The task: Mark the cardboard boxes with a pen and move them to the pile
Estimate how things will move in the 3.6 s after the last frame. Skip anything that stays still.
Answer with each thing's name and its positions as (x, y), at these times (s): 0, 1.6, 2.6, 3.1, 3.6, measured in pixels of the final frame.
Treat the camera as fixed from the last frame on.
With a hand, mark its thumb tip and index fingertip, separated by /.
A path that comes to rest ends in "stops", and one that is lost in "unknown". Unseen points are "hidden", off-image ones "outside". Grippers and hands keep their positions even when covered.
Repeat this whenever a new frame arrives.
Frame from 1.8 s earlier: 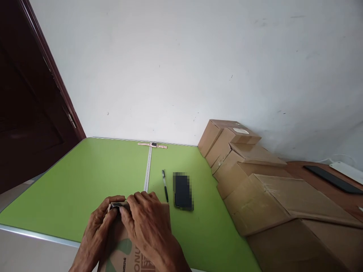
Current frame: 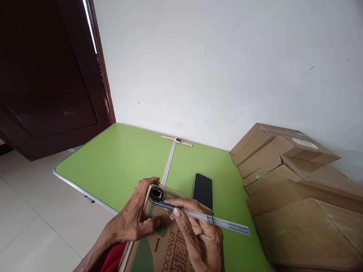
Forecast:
coconut-print cardboard box: (164, 238) (165, 224) (171, 227) (195, 234) (167, 235)
black and clear pen: (201, 218) (182, 172) stops
smartphone: (203, 191) (203, 189) hidden hidden (223, 226)
left hand: (157, 219)/(159, 181) (151, 201)/(149, 179) (162, 213)/(161, 183) (151, 241)/(162, 195) (154, 211)/(154, 183)
right hand: (176, 210)/(169, 205) (193, 195)/(208, 197) unknown

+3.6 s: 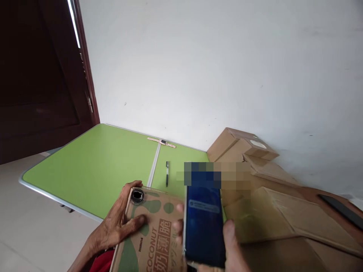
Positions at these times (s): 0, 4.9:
coconut-print cardboard box: (154, 234) (106, 115)
plain cardboard box with torn corner: (301, 258) (230, 243)
smartphone: (204, 217) (185, 191)
left hand: (142, 212)/(141, 184) (192, 242)/(183, 199)

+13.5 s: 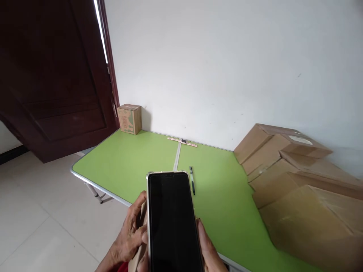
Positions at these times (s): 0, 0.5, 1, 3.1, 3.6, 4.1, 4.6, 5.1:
plain cardboard box with torn corner: hidden hidden (159, 243) (148, 197) (149, 166) (141, 148) (125, 128) (123, 125)
smartphone: hidden hidden (215, 222) (216, 196) stops

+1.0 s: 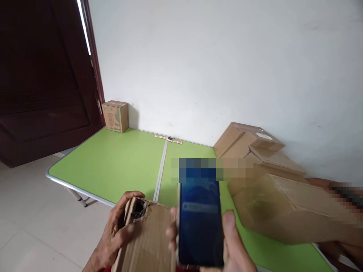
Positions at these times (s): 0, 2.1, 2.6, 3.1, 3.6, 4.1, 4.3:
plain cardboard box with torn corner: (147, 242) (136, 196) (137, 164) (129, 146) (111, 126) (109, 122) (109, 122)
smartphone: (200, 214) (199, 189) stops
right hand: (230, 202)/(189, 197) (158, 182)/(147, 178) (149, 164)/(148, 179) (142, 148)/(138, 159) (123, 131)/(123, 134) (202, 182)/(200, 186) (274, 208)/(278, 209)

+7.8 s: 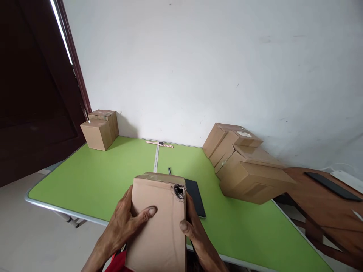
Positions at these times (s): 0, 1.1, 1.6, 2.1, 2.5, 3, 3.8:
taped cardboard box with torn corner: (159, 223) (163, 239) (157, 237) (155, 238) (157, 241) (157, 240) (155, 230)
black and clear pen: (169, 172) (169, 172) (172, 178) (207, 191) (203, 215) (200, 210) (175, 177)
left hand: (153, 204)/(147, 188) (172, 200)/(161, 203) (165, 198)/(156, 203) (165, 210)/(154, 200) stops
right hand: (181, 217)/(179, 186) (180, 203)/(173, 198) (173, 185)/(174, 192) (186, 182)/(184, 188) (178, 202)/(176, 203) (176, 204)/(175, 208) (175, 185)/(178, 185)

